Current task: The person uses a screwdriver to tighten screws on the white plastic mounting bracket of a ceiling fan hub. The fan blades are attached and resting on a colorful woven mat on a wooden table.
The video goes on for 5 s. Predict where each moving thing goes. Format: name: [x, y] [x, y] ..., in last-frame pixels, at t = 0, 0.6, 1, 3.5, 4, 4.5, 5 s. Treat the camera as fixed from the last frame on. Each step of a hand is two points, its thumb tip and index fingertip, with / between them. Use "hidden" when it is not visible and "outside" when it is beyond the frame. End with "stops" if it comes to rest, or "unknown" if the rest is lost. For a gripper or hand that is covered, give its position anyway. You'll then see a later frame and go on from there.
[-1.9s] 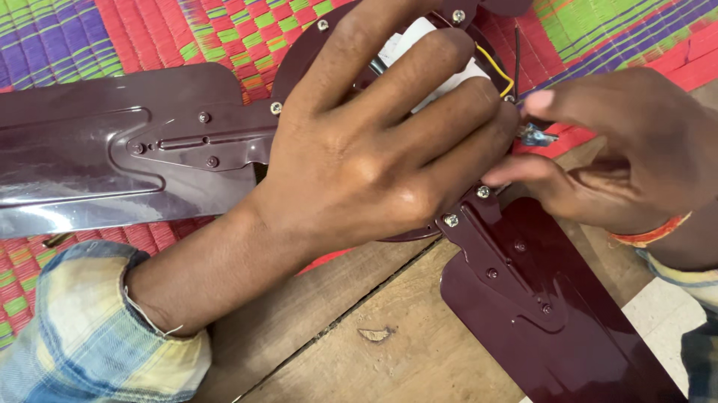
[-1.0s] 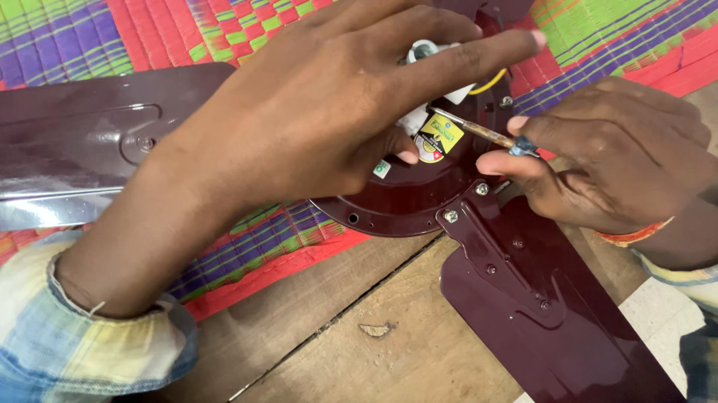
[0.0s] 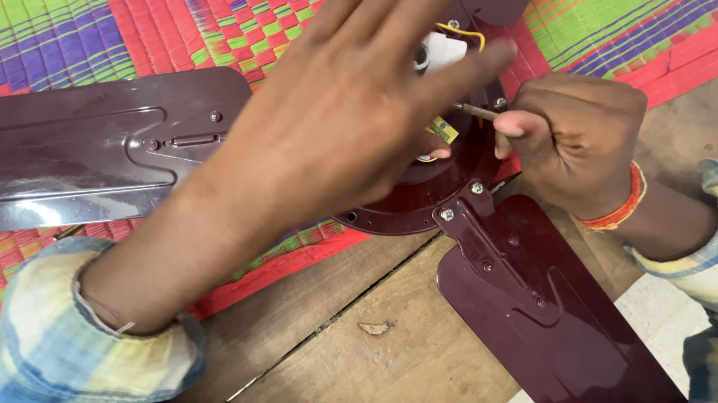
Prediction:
small blue-handled screwdriver: [494, 116] [519, 110] [522, 93] hidden hidden hidden hidden
white plastic fan mounting bracket: [440, 54] [384, 45] hidden [456, 94] [457, 94] [461, 89] [454, 91]
left hand: [431, 135]/[492, 48] [450, 115]/[452, 89] [448, 104]/[457, 78] [424, 115]/[495, 60] [427, 114]/[499, 57] [430, 111]/[498, 52] [423, 112]/[497, 58]
right hand: [497, 124]/[513, 140] [491, 132]/[516, 104] [503, 112]/[528, 93] unknown

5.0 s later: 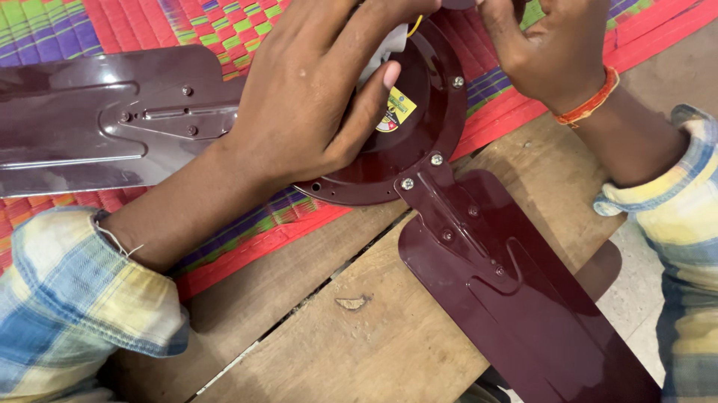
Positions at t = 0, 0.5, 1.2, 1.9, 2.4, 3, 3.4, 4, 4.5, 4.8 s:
small blue-handled screwdriver: hidden outside outside outside outside [440, 33] [436, 39] [432, 35] [442, 34] [440, 34]
white plastic fan mounting bracket: [386, 47] [380, 56] [377, 19] [374, 10] outside [383, 3] [388, 4] [387, 5] outside outside
left hand: [369, 71]/[409, 12] [381, 67]/[408, 6] [382, 46]/outside [407, 35]/outside [374, 28]/outside [333, 52]/[370, 17] [341, 49]/outside [349, 46]/outside [405, 55]/outside [406, 35]/[402, 14]
right hand: outside/[491, 7] outside outside outside outside [448, 49]/[452, 20] [443, 48]/[449, 26] [441, 43]/[451, 22] [448, 28]/[437, 19] [445, 33]/[434, 23]

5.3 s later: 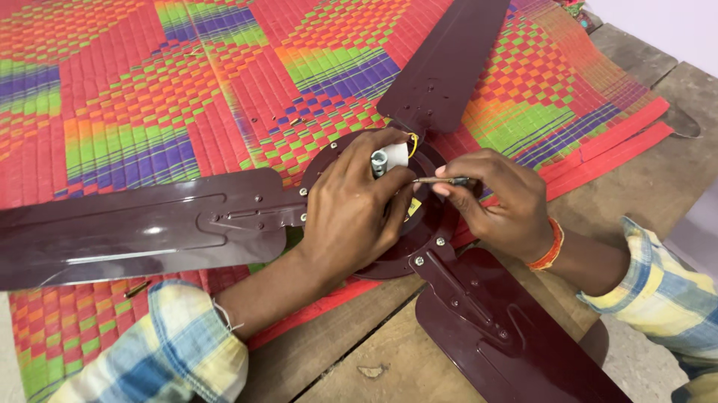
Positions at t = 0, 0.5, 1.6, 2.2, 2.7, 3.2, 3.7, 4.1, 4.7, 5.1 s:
small blue-handled screwdriver: [447, 180] [438, 190] [445, 185] [442, 183] [441, 195] [443, 193] [448, 188] [447, 189] [448, 195] [443, 194]
white plastic fan mounting bracket: [392, 159] [393, 158] [395, 172] [395, 173] [389, 163] [393, 161] stops
left hand: [411, 190]/[406, 183] [405, 191]/[408, 179] [376, 199]/[406, 135] [384, 193]/[408, 146] [399, 197]/[415, 162] [406, 193]/[406, 175] [411, 196]/[414, 176] [411, 194]/[409, 174] [418, 196]/[418, 185] [413, 194]/[415, 183]
right hand: [437, 190]/[449, 171] [430, 199]/[440, 181] [438, 192]/[449, 176] [435, 190]/[446, 174] [428, 200]/[444, 190] [427, 202]/[442, 180] [432, 203]/[444, 177] [430, 212]/[449, 170] [426, 207]/[444, 185] [427, 200]/[445, 183]

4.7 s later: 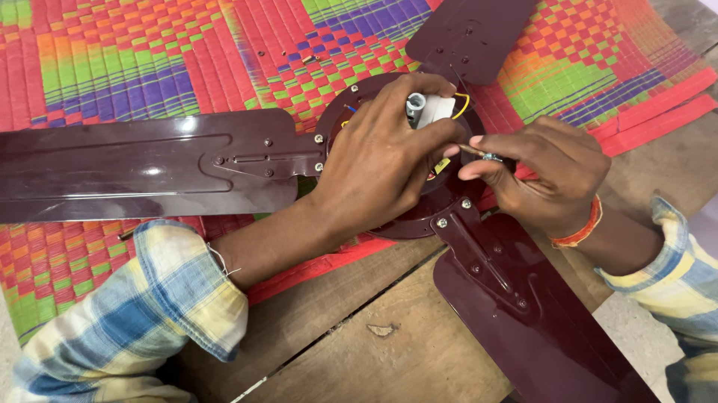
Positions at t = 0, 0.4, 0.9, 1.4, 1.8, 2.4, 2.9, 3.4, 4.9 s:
right hand: [455, 167]/[480, 143] [459, 158]/[485, 139] [458, 173]/[496, 127] [473, 156]/[496, 139] [467, 163]/[495, 141] [470, 164]/[494, 127] [470, 152]/[486, 140] [471, 156]/[500, 133] [468, 167]/[497, 139]

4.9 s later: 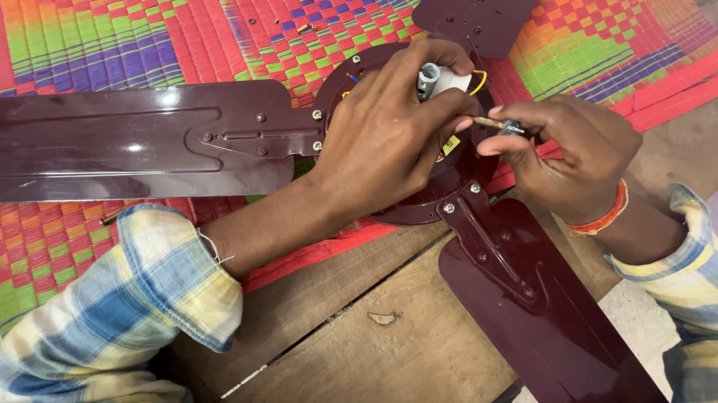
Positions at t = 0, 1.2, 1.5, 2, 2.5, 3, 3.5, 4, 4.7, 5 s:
left hand: [468, 125]/[466, 112] [466, 127]/[470, 112] [466, 130]/[469, 117] [468, 127]/[464, 118] [469, 127]/[463, 119] [471, 127]/[461, 119] [469, 128]/[462, 119] [467, 129]/[456, 123] [468, 128]/[461, 117] [466, 127]/[462, 117]

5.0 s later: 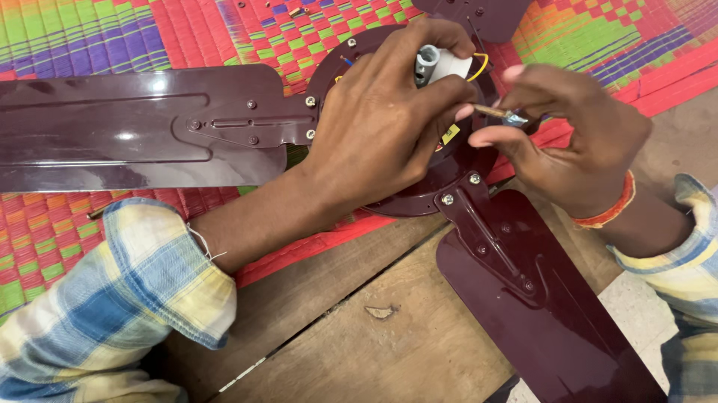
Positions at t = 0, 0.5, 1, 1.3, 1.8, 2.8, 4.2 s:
small blue-handled screwdriver: [506, 115] [501, 119] [503, 110] [503, 115] [505, 114] [497, 113] [521, 92]
white plastic fan mounting bracket: [448, 66] [446, 65] [443, 64] [444, 66] [445, 65] [443, 64] [454, 84]
left hand: [467, 114]/[463, 104] [465, 111]/[456, 103] [469, 110]/[455, 97] [467, 116]/[459, 101] [460, 114]/[457, 100] [466, 118]/[463, 94] [416, 116]/[466, 47]
right hand: [481, 137]/[518, 94] [476, 142]/[508, 103] [477, 130]/[512, 94] [477, 131]/[505, 105] [478, 134]/[517, 95] [497, 112]/[517, 101] [515, 98]/[522, 84]

